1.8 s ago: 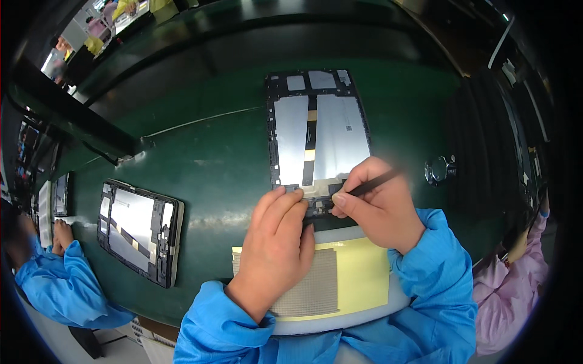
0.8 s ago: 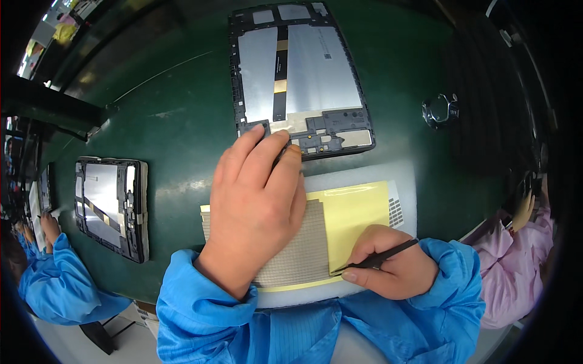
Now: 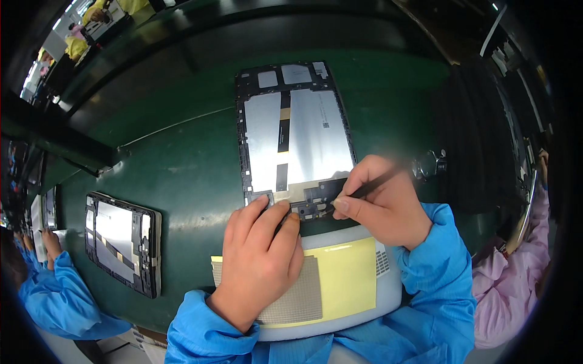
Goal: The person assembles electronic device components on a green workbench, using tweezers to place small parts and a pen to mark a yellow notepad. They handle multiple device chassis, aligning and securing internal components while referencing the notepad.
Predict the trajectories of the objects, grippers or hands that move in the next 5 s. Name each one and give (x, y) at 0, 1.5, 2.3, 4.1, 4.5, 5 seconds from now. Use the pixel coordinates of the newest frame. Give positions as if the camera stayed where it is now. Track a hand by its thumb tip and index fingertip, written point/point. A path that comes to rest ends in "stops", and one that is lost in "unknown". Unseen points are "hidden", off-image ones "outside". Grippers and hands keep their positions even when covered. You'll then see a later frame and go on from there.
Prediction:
black tweezers: (367, 188) (419, 236) (418, 229) (418, 173) (393, 157) (412, 161)
tablet chassis: (293, 136) (297, 141) (297, 141) (297, 141) (290, 139) (259, 200)
right hand: (338, 204)/(347, 192) (392, 248)/(399, 243) (394, 245)/(400, 237) (373, 174)/(381, 166) (376, 147)/(369, 142) (409, 152)/(398, 145)

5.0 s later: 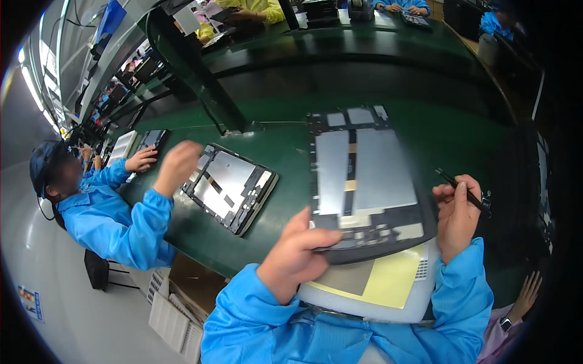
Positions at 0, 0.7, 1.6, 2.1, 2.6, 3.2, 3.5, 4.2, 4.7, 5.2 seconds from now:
black tweezers: (463, 191) (446, 201) (419, 233) (421, 240) hidden hidden hidden hidden hidden (477, 215)
tablet chassis: (363, 177) (293, 187) (220, 181) stops
tablet chassis: (543, 187) (543, 187) (543, 187) (543, 187) (543, 187) (544, 189) (545, 192) (552, 185) (425, 129) (388, 138)
stack of tablet chassis: (527, 187) (527, 187) (527, 187) (527, 187) (527, 187) (532, 204) (536, 204) (542, 199) (412, 149) (382, 155)
left hand: (336, 232)/(343, 197) (266, 233)/(279, 210) (356, 263)/(355, 249) (364, 265)/(361, 253) (364, 258)/(361, 247) (525, 196)/(501, 173) (528, 203)/(516, 187) (533, 208)/(526, 182) (345, 146)/(362, 140) (333, 164)/(333, 140)
right hand: (461, 183)/(456, 177) (428, 191)/(424, 189) (396, 239)/(403, 232) (399, 246)/(405, 237) unknown

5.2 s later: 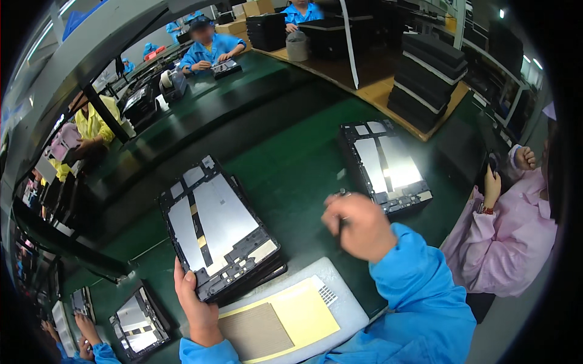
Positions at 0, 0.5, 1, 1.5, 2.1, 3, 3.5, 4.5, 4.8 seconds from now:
black tweezers: (343, 221) (324, 209) (325, 206) (319, 216) (325, 210) (328, 269) (295, 279) (254, 245) (256, 244)
left hand: (189, 274)/(183, 249) (206, 261)/(189, 243) (208, 260)/(191, 241) (197, 269)/(187, 246) (191, 268)/(184, 248) (269, 325)/(263, 320) (279, 323)/(266, 311) (243, 296)/(224, 285) (244, 297)/(226, 285)
right hand: (334, 227)/(327, 217) (329, 214)/(318, 199) (326, 211)/(317, 200) (316, 223)/(314, 211) (322, 222)/(317, 211) (307, 287)/(306, 278) (275, 295)/(283, 288) (236, 269)/(243, 260) (238, 268)/(243, 258)

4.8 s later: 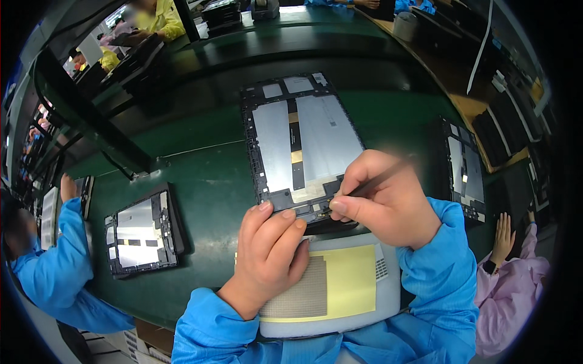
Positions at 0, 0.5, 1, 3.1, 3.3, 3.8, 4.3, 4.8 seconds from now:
black tweezers: (372, 185) (370, 242) (371, 242) (407, 235) (417, 229) (391, 183) (390, 170) (387, 184)
left hand: (298, 242)/(300, 222) (296, 243)/(299, 220) (296, 246)/(296, 222) (301, 273)/(313, 256) (302, 259)/(306, 240) (302, 233)/(306, 217) (301, 232)/(307, 216) unknown
right hand: (336, 206)/(346, 196) (338, 259)/(349, 251) (345, 254)/(355, 244) (390, 246)/(396, 239) (395, 240)/(403, 231) (358, 201)/(368, 191) (359, 186)/(368, 180) (358, 199)/(368, 191)

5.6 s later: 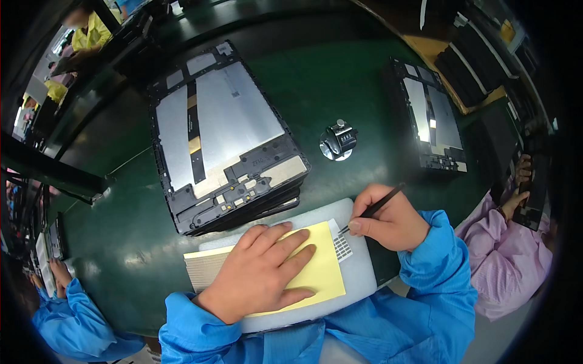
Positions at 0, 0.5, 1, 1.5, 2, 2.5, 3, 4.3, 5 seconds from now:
black tweezers: (375, 207) (374, 204) (308, 153) (303, 170) (321, 150) (286, 258) (388, 201) (375, 214) (375, 218)
tablet chassis: (221, 135) (221, 135) (221, 135) (221, 135) (218, 126) (140, 215) (116, 263) stops
left hand: (309, 291)/(311, 251) (309, 290)/(311, 251) (245, 234)/(235, 219) (247, 230)/(235, 212) (214, 203)/(180, 171) (171, 318)/(159, 267) (118, 299)/(131, 297) (329, 281)/(323, 244) unknown
right hand: (350, 227)/(357, 218) (356, 220)/(362, 212) (270, 187)/(284, 173) (259, 200)/(268, 186) (293, 147)/(294, 128) (261, 284)/(246, 266) (371, 198)/(364, 204) (350, 230)/(356, 221) (351, 233)/(357, 224)

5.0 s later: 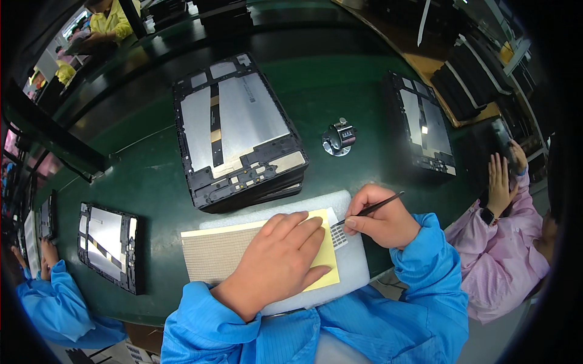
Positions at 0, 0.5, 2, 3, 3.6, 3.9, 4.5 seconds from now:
black tweezers: (371, 209) (378, 195) (308, 165) (317, 212) (317, 205) (291, 154) (292, 160)
right hand: (348, 222)/(353, 214) (353, 205)/(360, 197) (273, 186)/(279, 178) (291, 234)/(298, 221) (291, 222)/(297, 212) (259, 179)/(268, 166) (257, 188)/(262, 174)

